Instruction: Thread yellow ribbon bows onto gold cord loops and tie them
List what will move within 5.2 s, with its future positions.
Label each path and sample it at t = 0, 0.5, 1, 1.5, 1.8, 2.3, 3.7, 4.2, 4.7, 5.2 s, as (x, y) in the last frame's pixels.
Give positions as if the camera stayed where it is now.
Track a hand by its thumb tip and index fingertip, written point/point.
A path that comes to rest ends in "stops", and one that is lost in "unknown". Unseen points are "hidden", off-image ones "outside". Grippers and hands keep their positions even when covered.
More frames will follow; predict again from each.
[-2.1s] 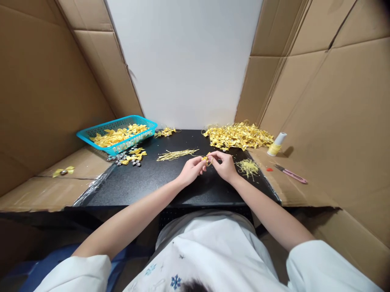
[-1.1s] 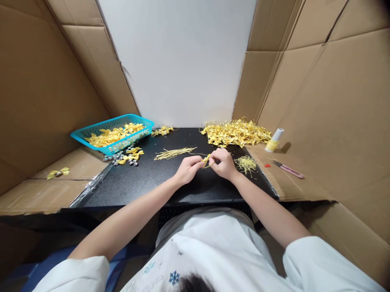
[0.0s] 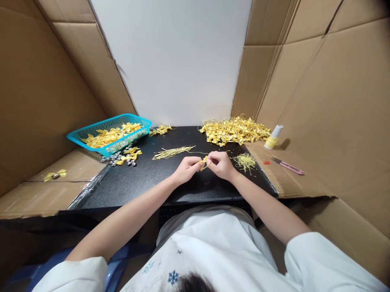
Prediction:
yellow ribbon bow with bell and cord loop: (204, 163) (204, 164) (206, 162) (216, 182) (221, 187) (222, 190) (222, 196) (222, 194) (222, 198) (225, 202)
pink thread snips: (288, 166) (288, 166) (288, 166) (288, 166) (287, 161) (261, 179) (244, 187) stops
left hand: (205, 163)/(198, 172) (204, 163)/(199, 173) (206, 165)/(201, 159) (217, 182)/(219, 179) (223, 190)/(226, 176) (223, 199)/(224, 176) (226, 204)/(231, 187) (227, 204)/(229, 185) (227, 206)/(232, 190) (231, 215)/(236, 195)
right hand: (206, 161)/(210, 167) (207, 162)/(211, 168) (207, 162)/(210, 168) (284, 165)/(291, 165) (285, 160)/(288, 164) (256, 180)/(252, 182) (245, 188)/(256, 196) (246, 192)/(252, 197) (246, 194)/(255, 198) (244, 196)/(246, 199)

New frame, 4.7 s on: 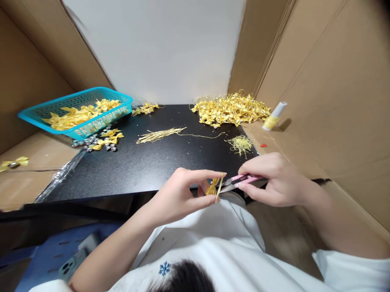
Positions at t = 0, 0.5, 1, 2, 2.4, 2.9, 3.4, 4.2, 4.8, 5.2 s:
yellow ribbon bow with bell and cord loop: (213, 187) (216, 193) (216, 192) (209, 171) (209, 171) (212, 172) (213, 172) (210, 165) (212, 167) (213, 171)
pink thread snips: (239, 181) (240, 179) (239, 180) (284, 146) (272, 149) (236, 176) (236, 176) (248, 158) (238, 174) (237, 176)
left hand: (218, 197)/(224, 178) (222, 208)/(229, 185) (221, 209)/(229, 186) (207, 174)/(202, 171) (208, 176)/(206, 172) (206, 179)/(212, 184) (205, 180)/(214, 184) (207, 169)/(209, 172) (214, 172)/(216, 166) (215, 178)/(219, 163)
right hand: (241, 184)/(250, 187) (238, 185)/(240, 187) (236, 184)/(238, 186) (280, 146)/(282, 148) (265, 151)/(264, 147) (235, 183)/(232, 176) (232, 181)/(229, 177) (242, 162)/(239, 160) (235, 178)/(233, 172) (235, 180)/(234, 172)

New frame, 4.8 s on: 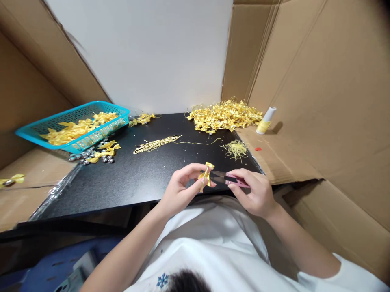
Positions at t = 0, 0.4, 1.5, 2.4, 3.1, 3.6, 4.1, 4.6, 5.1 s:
yellow ribbon bow with bell and cord loop: (207, 174) (208, 178) (209, 173) (215, 166) (207, 135) (194, 138) (187, 140) (193, 142) hidden
pink thread snips: (232, 179) (231, 182) (230, 177) (275, 150) (280, 154) stops
left hand: (209, 179)/(211, 172) (210, 185)/(213, 170) (215, 177)/(216, 166) (212, 163)/(214, 164) (178, 135)/(176, 135) (195, 143)/(192, 144) (194, 143)/(189, 144) (194, 145)/(194, 142) (189, 142)/(189, 140)
right hand: (230, 183)/(228, 178) (230, 185)/(228, 177) (229, 178)/(227, 174) (272, 149)/(273, 149) (203, 135)/(206, 136) (190, 135)/(195, 138) (190, 141)/(193, 140) (194, 138)/(196, 137) (210, 120)/(212, 119)

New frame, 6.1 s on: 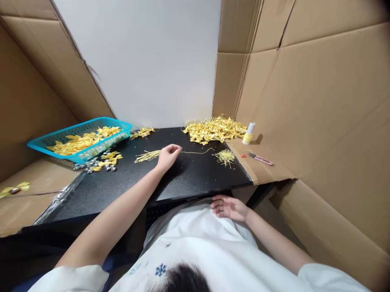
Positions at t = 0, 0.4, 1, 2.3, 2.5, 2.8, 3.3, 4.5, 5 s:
gold cord strand: hidden hidden hidden (185, 161) (179, 152) (176, 153) (177, 150) (179, 156) (179, 156)
left hand: (181, 151)/(182, 152) (157, 143)/(160, 141) (157, 153)/(160, 153) (176, 145)/(170, 155) (170, 142)/(169, 150) (170, 143)/(171, 147) (172, 145)/(174, 146) (178, 150)/(178, 149) (179, 153)/(179, 151)
right hand: (223, 197)/(218, 198) (217, 201)/(214, 196) (166, 155)/(170, 154) (180, 147)/(181, 149) (179, 151)/(180, 152) (177, 153)/(178, 155) (178, 150)/(179, 152) (176, 153)/(180, 154) (176, 153)/(180, 153)

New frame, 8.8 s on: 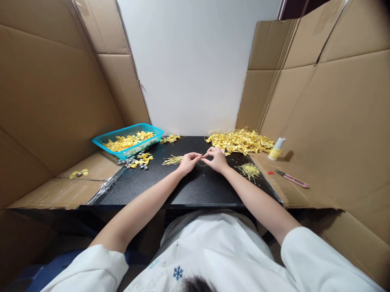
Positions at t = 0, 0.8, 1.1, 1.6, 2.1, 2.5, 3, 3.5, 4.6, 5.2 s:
left hand: (204, 157)/(202, 157) (203, 156)/(202, 156) (201, 155)/(201, 155) (202, 156)/(201, 156) (202, 157)/(200, 156) (201, 157)/(198, 157) (198, 157)/(196, 156) (195, 157)/(194, 156) (204, 154)/(202, 160) (204, 157)/(202, 162)
right hand: (201, 159)/(203, 160) (206, 157)/(207, 158) (208, 161)/(208, 160) (201, 159)/(200, 161) (205, 159)/(204, 163) (206, 160)/(205, 163) (207, 159)/(208, 162) (209, 159)/(209, 162) (206, 158)/(204, 157) (205, 154)/(206, 157)

